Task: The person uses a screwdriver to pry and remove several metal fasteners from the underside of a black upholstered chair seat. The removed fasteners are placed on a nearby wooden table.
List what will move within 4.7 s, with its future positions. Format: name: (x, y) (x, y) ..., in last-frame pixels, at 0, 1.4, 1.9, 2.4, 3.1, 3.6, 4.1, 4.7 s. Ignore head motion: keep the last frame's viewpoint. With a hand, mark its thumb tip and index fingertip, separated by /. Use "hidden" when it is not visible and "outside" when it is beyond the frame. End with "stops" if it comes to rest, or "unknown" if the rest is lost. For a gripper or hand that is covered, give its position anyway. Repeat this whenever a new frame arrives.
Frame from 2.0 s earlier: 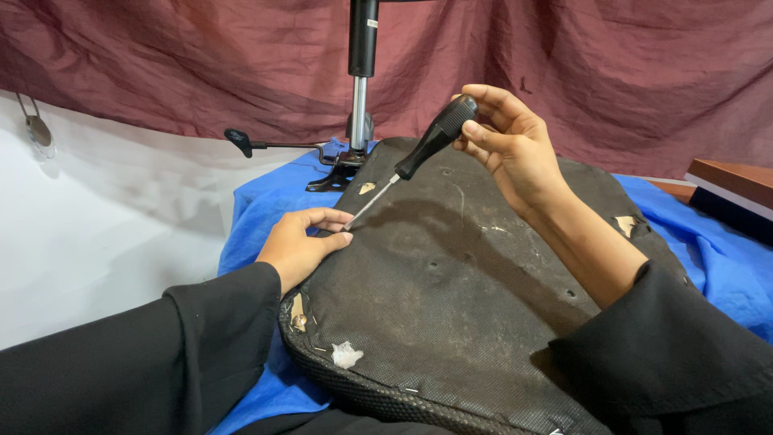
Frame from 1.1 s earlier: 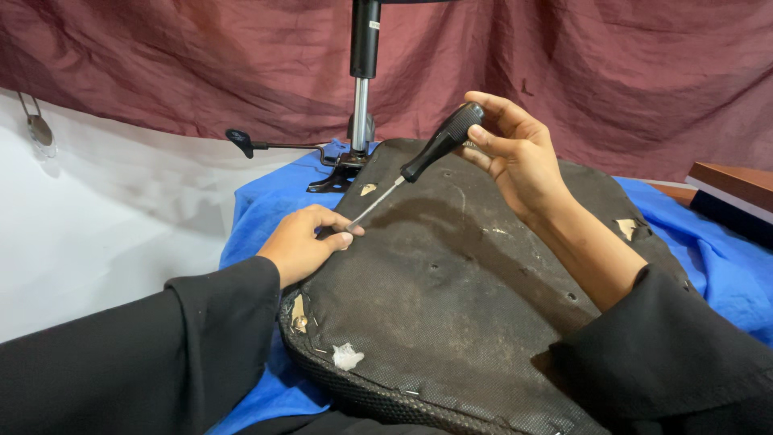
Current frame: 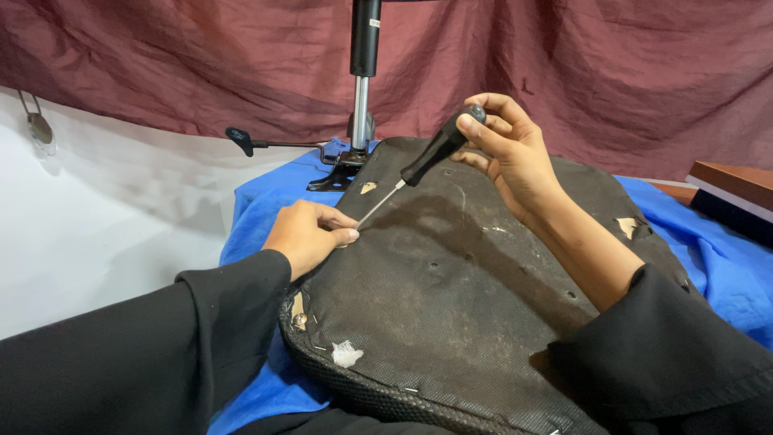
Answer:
black-handled flathead screwdriver: (422, 167) (424, 153) (381, 145) (385, 137) (378, 136) (370, 134) (382, 137) (396, 143)
left hand: (353, 236)/(354, 223) (355, 238)/(339, 215) (348, 235)/(347, 223) stops
right hand: (467, 121)/(468, 106) (478, 109)/(478, 86) (413, 91)/(411, 53) (416, 77)/(420, 50) (409, 71)/(400, 39) (397, 74)/(400, 26) (425, 69)/(413, 49) (432, 71)/(430, 47)

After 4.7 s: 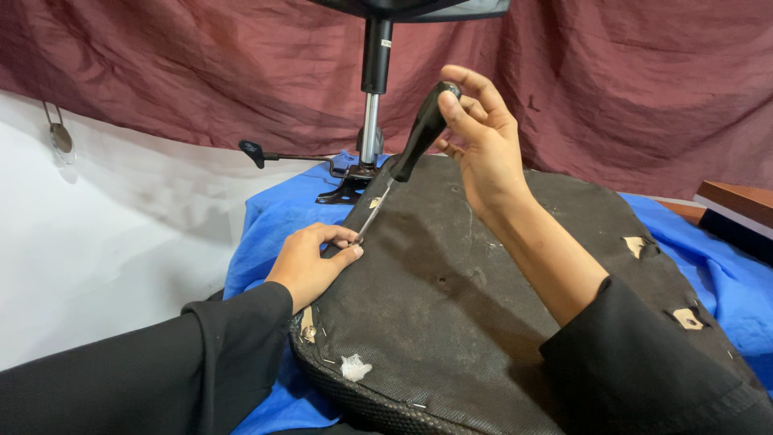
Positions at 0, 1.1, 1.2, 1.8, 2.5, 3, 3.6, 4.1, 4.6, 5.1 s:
black-handled flathead screwdriver: (408, 160) (408, 162) (408, 162) (400, 163) (446, 194) (454, 212) stops
left hand: (358, 252)/(355, 236) (359, 253)/(349, 243) (359, 253)/(349, 244) (350, 250)/(342, 247) (358, 253)/(364, 240) (354, 255)/(354, 242) (348, 257)/(344, 251) (353, 253)/(356, 241) (358, 249)/(361, 239) (366, 247)/(356, 244)
right hand: (444, 92)/(443, 69) (457, 104)/(452, 79) (457, 104)/(452, 79) (450, 109)/(444, 80) (502, 162)/(496, 162) (495, 168)/(489, 173) stops

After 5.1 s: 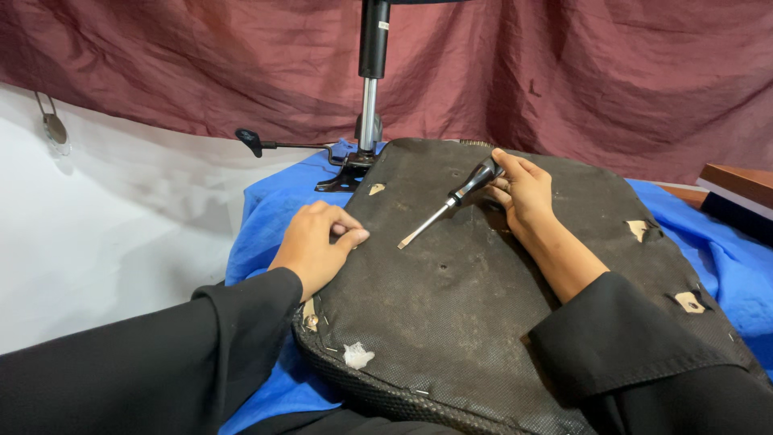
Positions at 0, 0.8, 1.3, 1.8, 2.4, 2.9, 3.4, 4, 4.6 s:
left hand: (364, 237)/(355, 234) (364, 240)/(374, 232) (356, 230)/(356, 209) (343, 206)/(357, 214) (355, 236)/(381, 230) (362, 228)/(360, 224) (365, 231)/(360, 236) (368, 235)/(366, 233) (371, 244)/(366, 224)

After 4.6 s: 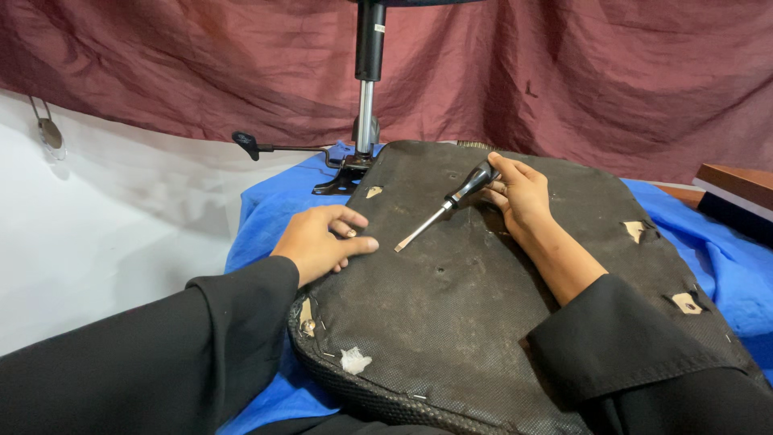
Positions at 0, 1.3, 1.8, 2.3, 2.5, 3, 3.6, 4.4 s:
black-handled flathead screwdriver: (452, 201) (492, 203) (498, 219) (519, 224) (523, 233) (605, 213) outside outside
small metal fastener: hidden (371, 190) (461, 219) (484, 212) (477, 212) hidden hidden hidden
left hand: (369, 246)/(364, 226) (365, 184)/(374, 188) (464, 232)/(461, 209) (484, 212)/(480, 199) (477, 215)/(472, 193) (513, 237)/(488, 200) (506, 240)/(485, 208) unknown
right hand: (495, 155)/(489, 161) (539, 163)/(523, 166) (487, 175)/(485, 176) (489, 192)/(482, 193) (485, 208)/(481, 203) (578, 182)/(581, 178) outside/(772, 168) outside

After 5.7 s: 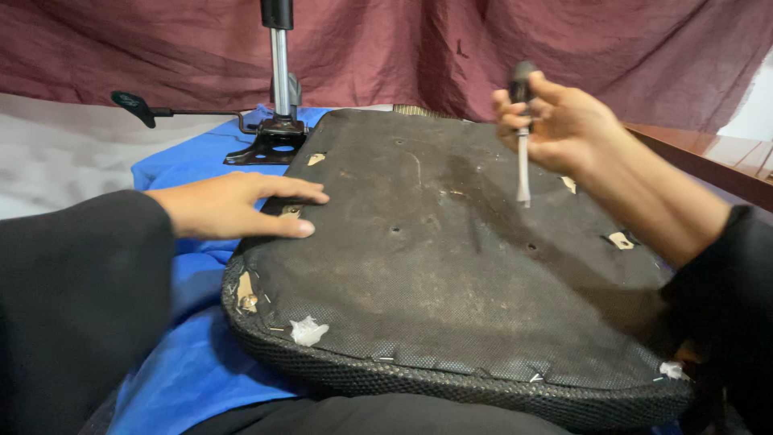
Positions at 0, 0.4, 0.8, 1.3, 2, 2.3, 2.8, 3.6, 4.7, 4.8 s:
black-handled flathead screwdriver: (523, 130) (346, 130) (236, 125) (257, 137) (263, 145) (245, 156) (239, 159) (257, 160) (254, 142) (257, 142)
left hand: (307, 234)/(329, 200) (270, 265)/(264, 230) (258, 258)/(274, 271) (269, 269)/(269, 289) (277, 263)/(280, 279) (272, 273)/(275, 282) (279, 228)/(295, 208) (280, 271)/(281, 265) (255, 218)/(284, 203) (262, 220)/(287, 207)
right hand: (538, 77)/(514, 100) (359, 89)/(341, 89) (248, 97)/(222, 56) (264, 104)/(236, 70) (272, 108)/(241, 98) (252, 128)/(216, 106) (247, 146)/(223, 128) (262, 165)/(239, 143) (260, 146)/(249, 107) (259, 144)/(248, 104)

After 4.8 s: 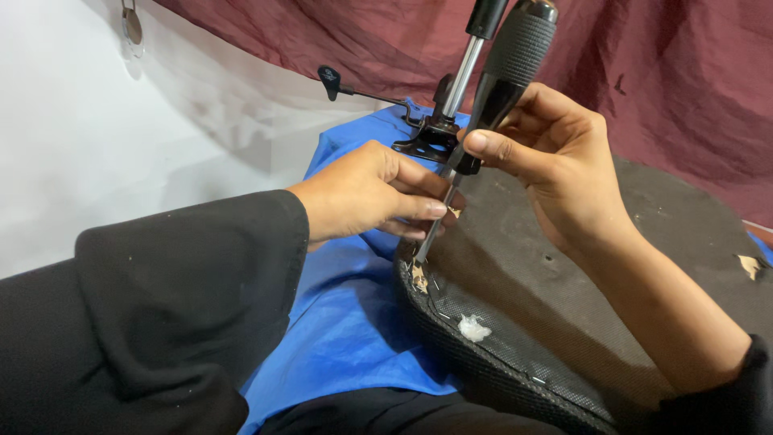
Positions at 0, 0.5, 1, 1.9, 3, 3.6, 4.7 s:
black-handled flathead screwdriver: (476, 139) (473, 146) (473, 162) (476, 154) (475, 147) (469, 147) (464, 154)
left hand: (441, 209)/(459, 203) (439, 220)/(462, 218) (439, 229)/(453, 234) (439, 223)/(455, 230) (441, 221)/(462, 221) (432, 222)/(451, 223) (437, 236)/(433, 228)
right hand: (480, 141)/(482, 102) (464, 145)/(479, 122) (464, 168)/(476, 122) (465, 156)/(486, 133) (469, 147)/(480, 127) (465, 154)/(470, 129) (474, 153)/(447, 109)

